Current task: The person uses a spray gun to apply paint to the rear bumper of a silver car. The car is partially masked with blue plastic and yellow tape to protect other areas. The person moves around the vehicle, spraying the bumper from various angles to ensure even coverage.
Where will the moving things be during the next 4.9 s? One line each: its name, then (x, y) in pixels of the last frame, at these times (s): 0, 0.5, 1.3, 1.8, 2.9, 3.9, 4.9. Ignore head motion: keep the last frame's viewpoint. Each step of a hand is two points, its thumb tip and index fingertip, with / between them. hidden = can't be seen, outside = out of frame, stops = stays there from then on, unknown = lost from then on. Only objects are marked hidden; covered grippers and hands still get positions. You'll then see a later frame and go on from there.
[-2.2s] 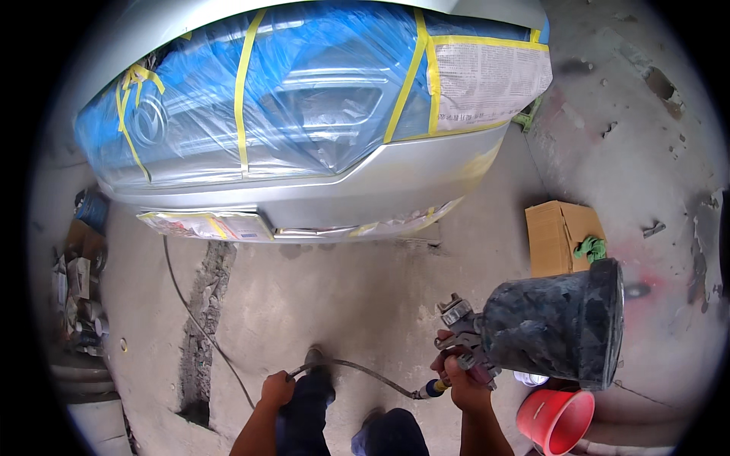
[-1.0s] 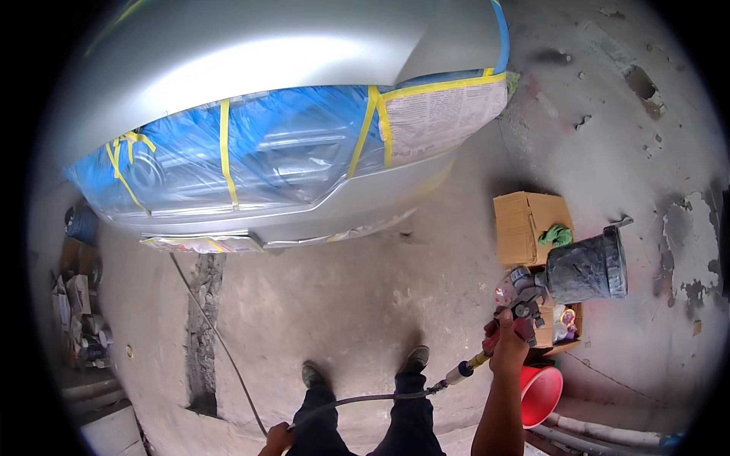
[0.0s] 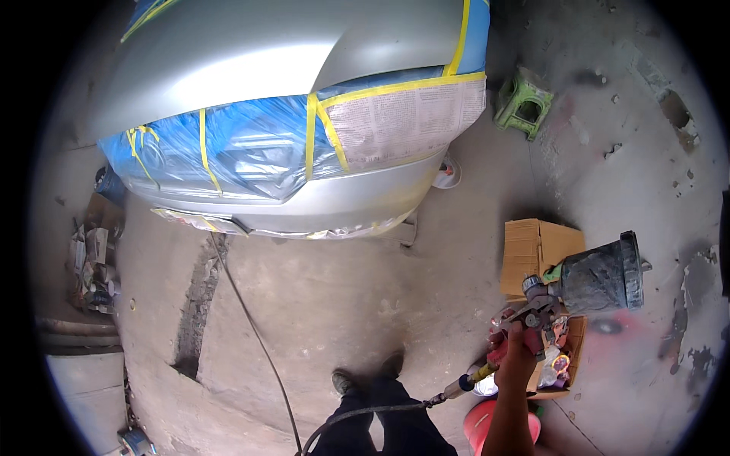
paint spray gun with grey cup: (565, 292) (501, 212) (554, 194) (545, 221) (469, 322) (511, 291) (477, 290)
dark air hose: (299, 442) (298, 425) (374, 407) (378, 404) (330, 410) (326, 384) (302, 370)
left hand: (305, 455)/outside (317, 453)/outside (418, 423)/(411, 424) (426, 413)/(417, 419) (390, 433)/(382, 435) (372, 378)/(369, 374) (351, 325)/(350, 325)
right hand: (514, 322)/(507, 317) (472, 289)/(462, 292) (544, 236)/(537, 240) (526, 254)/(520, 255) (447, 338)/(445, 329) (472, 296)/(472, 291) (446, 297)/(446, 288)

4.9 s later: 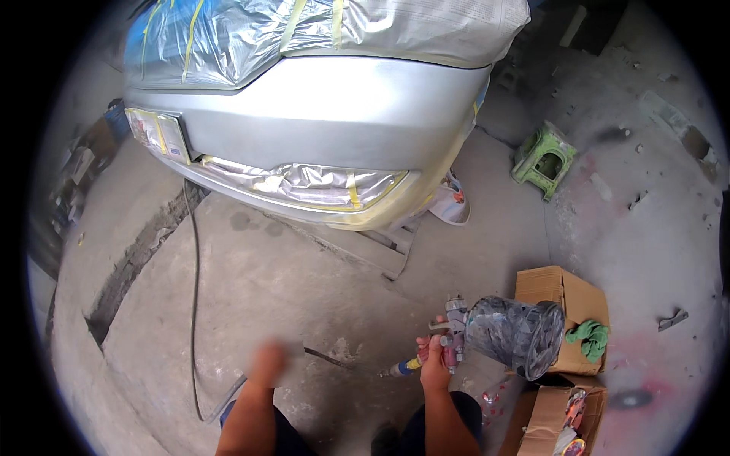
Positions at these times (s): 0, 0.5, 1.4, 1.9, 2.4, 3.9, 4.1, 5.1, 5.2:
paint spray gun with grey cup: (488, 331) (521, 338) (481, 312) (324, 271) (422, 334) (249, 289) (316, 339) (319, 311) (345, 342)
dark air hose: (195, 388) (194, 400) (188, 411) (167, 406) (170, 399) (137, 336) (123, 342) (117, 354) (119, 351)
left hand: (282, 355)/(280, 354) (307, 353)/(308, 351) (286, 356)/(285, 354) (239, 346)/(240, 344) (264, 348)/(262, 346) (131, 359)/(130, 357) (143, 353)/(143, 351) (146, 361)/(145, 359) (154, 360)/(154, 358)
right hand: (436, 336)/(437, 325) (452, 340)/(457, 334) (417, 343)/(423, 341) (292, 321)/(299, 325) (372, 352)/(379, 344) (222, 310)/(225, 312) (274, 334)/(274, 334) (284, 316)/(281, 318) (309, 337)/(304, 336)

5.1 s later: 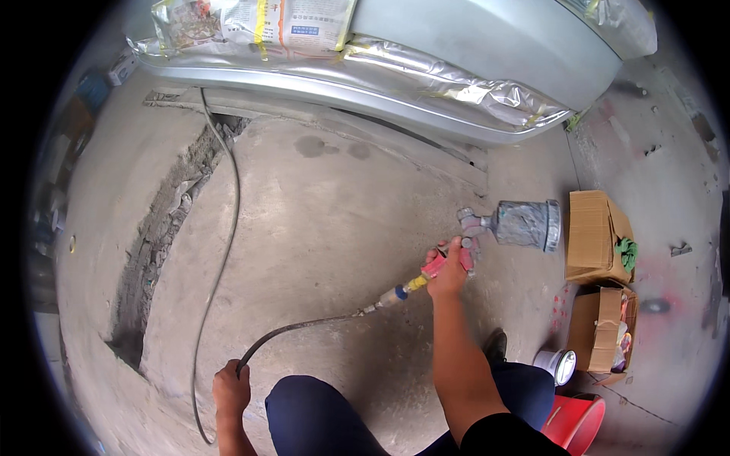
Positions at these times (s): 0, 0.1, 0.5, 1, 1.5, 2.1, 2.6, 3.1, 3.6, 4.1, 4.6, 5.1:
paint spray gun with grey cup: (502, 228) (523, 254) (477, 229) (555, 243) (513, 215) (559, 187) (545, 192) (556, 182) (549, 215) (571, 199) (569, 204) (579, 221)
dark air hose: (196, 382) (198, 376) (209, 343) (246, 341) (307, 366) (449, 326) (475, 276) (478, 280) (469, 296) (464, 294) (462, 300) (455, 312)
left hand: (244, 369)/(239, 366) (258, 361)/(252, 357) (245, 361)/(239, 359) (317, 335)/(308, 330) (359, 355)/(346, 352) (468, 324)/(458, 325) (488, 307)/(475, 306) (488, 297)/(477, 297) (485, 307)/(473, 305) (483, 292)/(470, 289) (486, 289)/(471, 284) (486, 304)/(470, 297)
right hand: (457, 240)/(445, 244) (481, 258)/(468, 259) (448, 248)/(437, 247) (522, 248)/(511, 249) (496, 239)/(489, 243) (547, 207)/(541, 211) (539, 213)/(532, 219) (542, 200)/(537, 205) (546, 240)/(541, 245) (559, 216)/(551, 220) (558, 225)/(555, 227) (576, 237)/(571, 238)

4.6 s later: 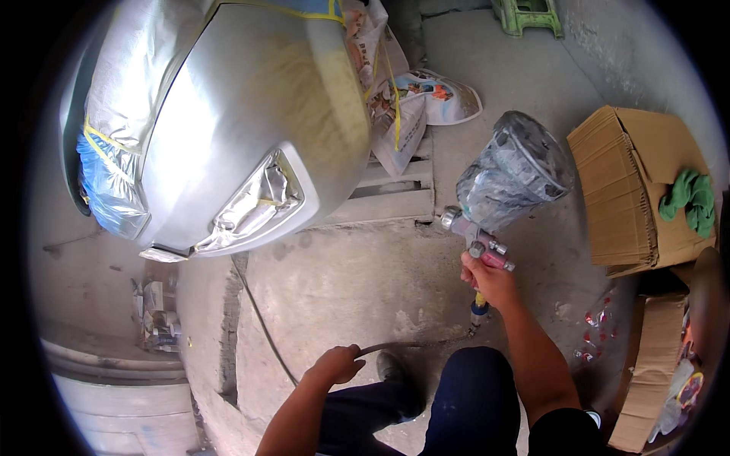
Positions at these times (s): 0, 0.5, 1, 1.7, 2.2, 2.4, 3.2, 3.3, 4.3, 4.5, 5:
paint spray gun with grey cup: (493, 203) (475, 250) (538, 121) (500, 124) (477, 70) (446, 88) (485, 32) (471, 45) (493, 72) (521, 89) (553, 8)
dark air hose: (292, 380) (287, 387) (308, 382) (413, 417) (489, 359) (502, 338) (506, 334) (512, 323) (505, 340) (503, 353) (457, 347)
left hand: (363, 362)/(356, 356) (346, 381)/(344, 371) (358, 398)/(350, 394) (494, 400)/(484, 410) (558, 331)/(549, 344) (563, 314)/(555, 329) (563, 312)/(556, 320) (565, 300)/(558, 310) (573, 312)/(565, 319) (569, 326)/(559, 332) (566, 341)/(554, 341)
right hand: (464, 259)/(469, 259) (435, 300)/(439, 298) (509, 171)/(513, 179) (519, 152)/(515, 157) (493, 89)/(497, 98) (470, 102)/(475, 110) (496, 51)/(494, 60) (488, 60)/(487, 70) (513, 88)/(513, 90) (534, 117)/(530, 116) (532, 48)/(528, 50)

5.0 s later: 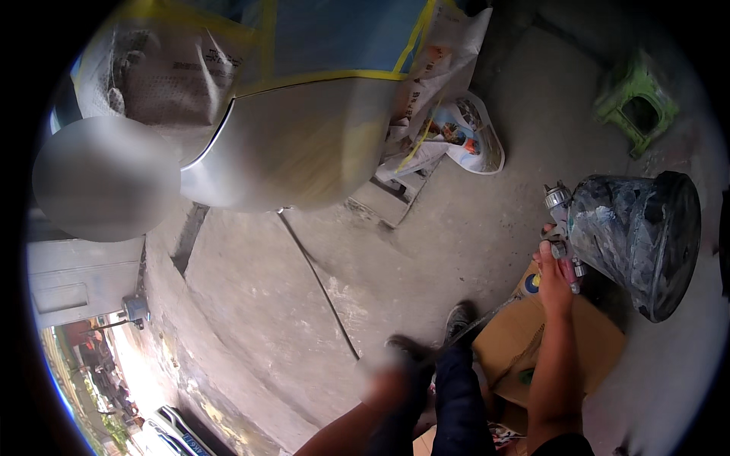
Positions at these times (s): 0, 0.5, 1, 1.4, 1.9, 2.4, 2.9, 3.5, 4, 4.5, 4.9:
paint spray gun with grey cup: (599, 237) (453, 342) (405, 340) (519, 316) (423, 351) (587, 220) (530, 228) (514, 299) (543, 262) (539, 284) (526, 299)
dark air hose: (348, 342) (327, 361) (325, 374) (334, 373) (317, 375) (336, 381) (317, 387) (320, 375) (330, 376) (302, 389) (311, 392)
left hand: (404, 382)/(399, 375) (382, 398)/(377, 391) (376, 406)/(371, 395) (383, 400)/(379, 390) (366, 404)/(362, 398) (375, 407)/(374, 401) (362, 416)/(358, 407) (373, 411)/(365, 405) (374, 403)/(371, 401) (344, 411)/(342, 408) (351, 418)/(350, 416)
right hand: (533, 249)/(536, 237) (459, 332)/(462, 318) (406, 341)/(407, 325) (461, 314)/(464, 308) (409, 346)/(410, 336) (521, 259)/(525, 240) (488, 284)/(485, 280) (493, 316)/(494, 304) (487, 301)/(490, 297) (474, 321)/(472, 313) (459, 346)/(458, 342)

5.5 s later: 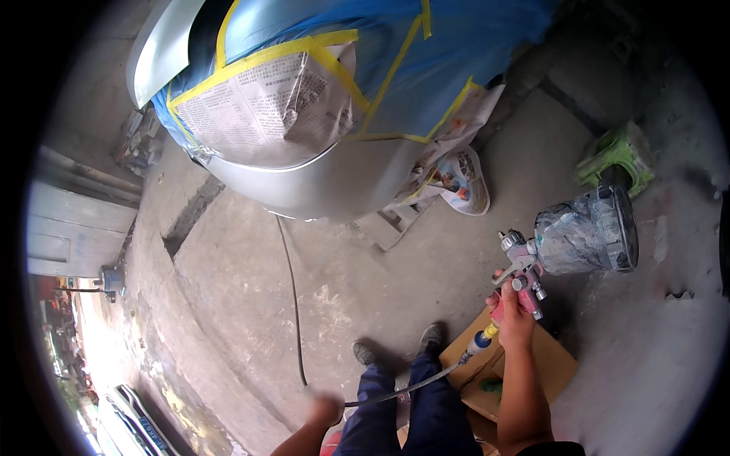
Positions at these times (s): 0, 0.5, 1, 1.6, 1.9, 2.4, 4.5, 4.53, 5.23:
paint spray gun with grey cup: (553, 249) (545, 237) (545, 224) (587, 219) (580, 242) (563, 307) outside outside outside
dark air hose: (303, 380) (297, 382) (323, 385) (326, 376) (320, 375) (314, 375) (199, 323) (196, 318) (166, 334)
left hand: (340, 408)/(337, 406) (337, 412)/(333, 409) (356, 405)/(352, 404) (361, 398)/(355, 396) (356, 399)/(350, 397) (347, 398)/(342, 394) (212, 364)/(210, 358) (210, 365)/(209, 359) (182, 387)/(182, 380)
right hand: (508, 285)/(502, 277) (504, 288)/(495, 289) (518, 274)/(504, 271) (562, 245)/(552, 245) (551, 266)/(542, 257) (516, 334)/(516, 320) (142, 408)/(149, 396) (144, 413)/(151, 402) outside/(214, 451)

